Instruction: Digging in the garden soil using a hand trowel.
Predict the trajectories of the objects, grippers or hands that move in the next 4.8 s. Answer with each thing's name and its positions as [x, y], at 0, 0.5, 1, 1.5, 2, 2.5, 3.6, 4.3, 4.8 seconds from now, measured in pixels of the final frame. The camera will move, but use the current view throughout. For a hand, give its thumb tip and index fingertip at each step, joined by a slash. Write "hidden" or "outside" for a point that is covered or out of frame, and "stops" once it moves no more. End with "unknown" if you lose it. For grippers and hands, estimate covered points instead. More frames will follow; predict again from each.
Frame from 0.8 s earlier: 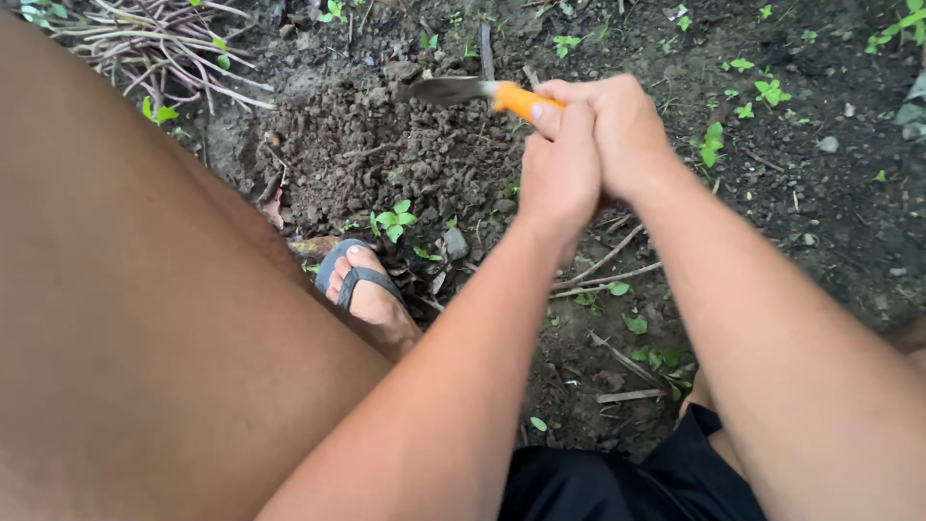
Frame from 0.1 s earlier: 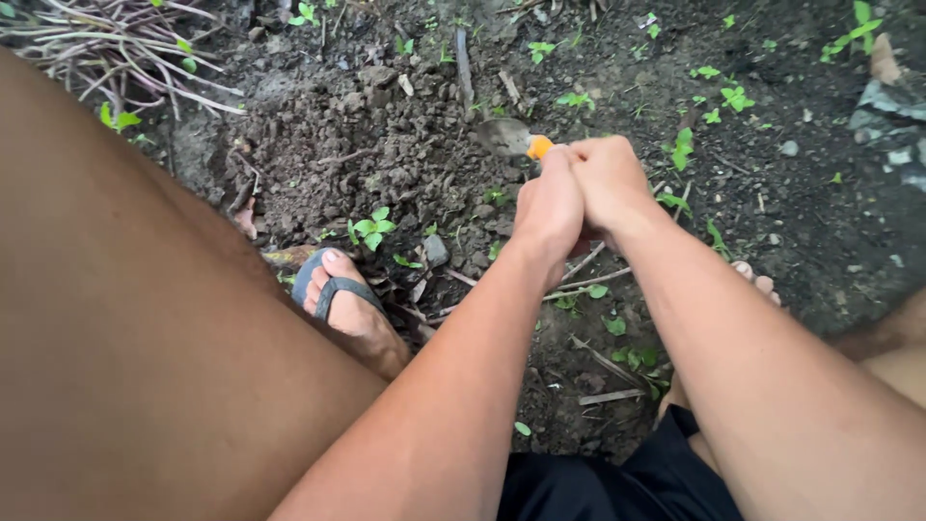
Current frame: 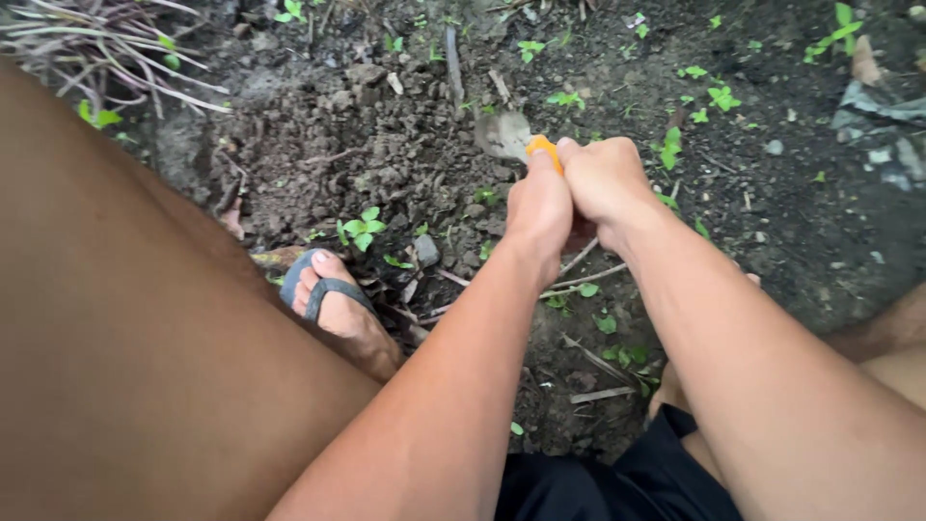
left hand: [544, 150]/[582, 185] [568, 149]/[583, 174] [572, 144]/[574, 167] [548, 141]/[580, 149] [564, 145]/[590, 149] [559, 145]/[584, 138] [552, 153]/[577, 153] [537, 142]/[566, 143] [528, 144]/[554, 152]
right hand: [563, 140]/[554, 171] [576, 138]/[567, 189] [576, 137]/[560, 163] [538, 170]/[542, 165] [552, 178]/[555, 165] [552, 178]/[551, 162] [555, 184]/[553, 172] [539, 154]/[540, 160] [529, 149]/[531, 152]

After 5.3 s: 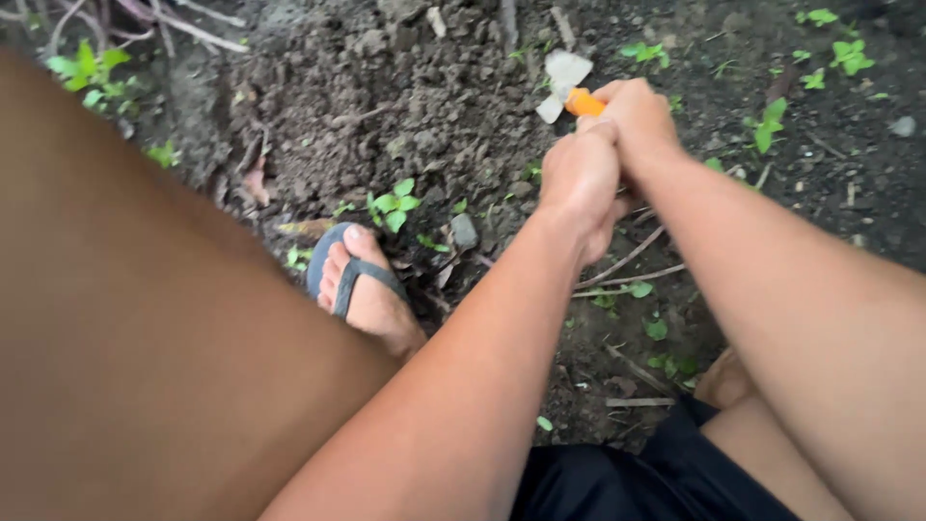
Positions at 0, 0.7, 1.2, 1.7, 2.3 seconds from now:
hand trowel with orange handle: [574, 98] [554, 103] stops
left hand: [610, 125]/[622, 128] [570, 118]/[579, 141] [565, 118]/[571, 147] [555, 122]/[569, 156] [552, 121]/[566, 151]
right hand: [585, 121]/[595, 102] [567, 111]/[557, 113] [554, 112]/[554, 121] [553, 117]/[555, 128] [559, 117]/[560, 129]

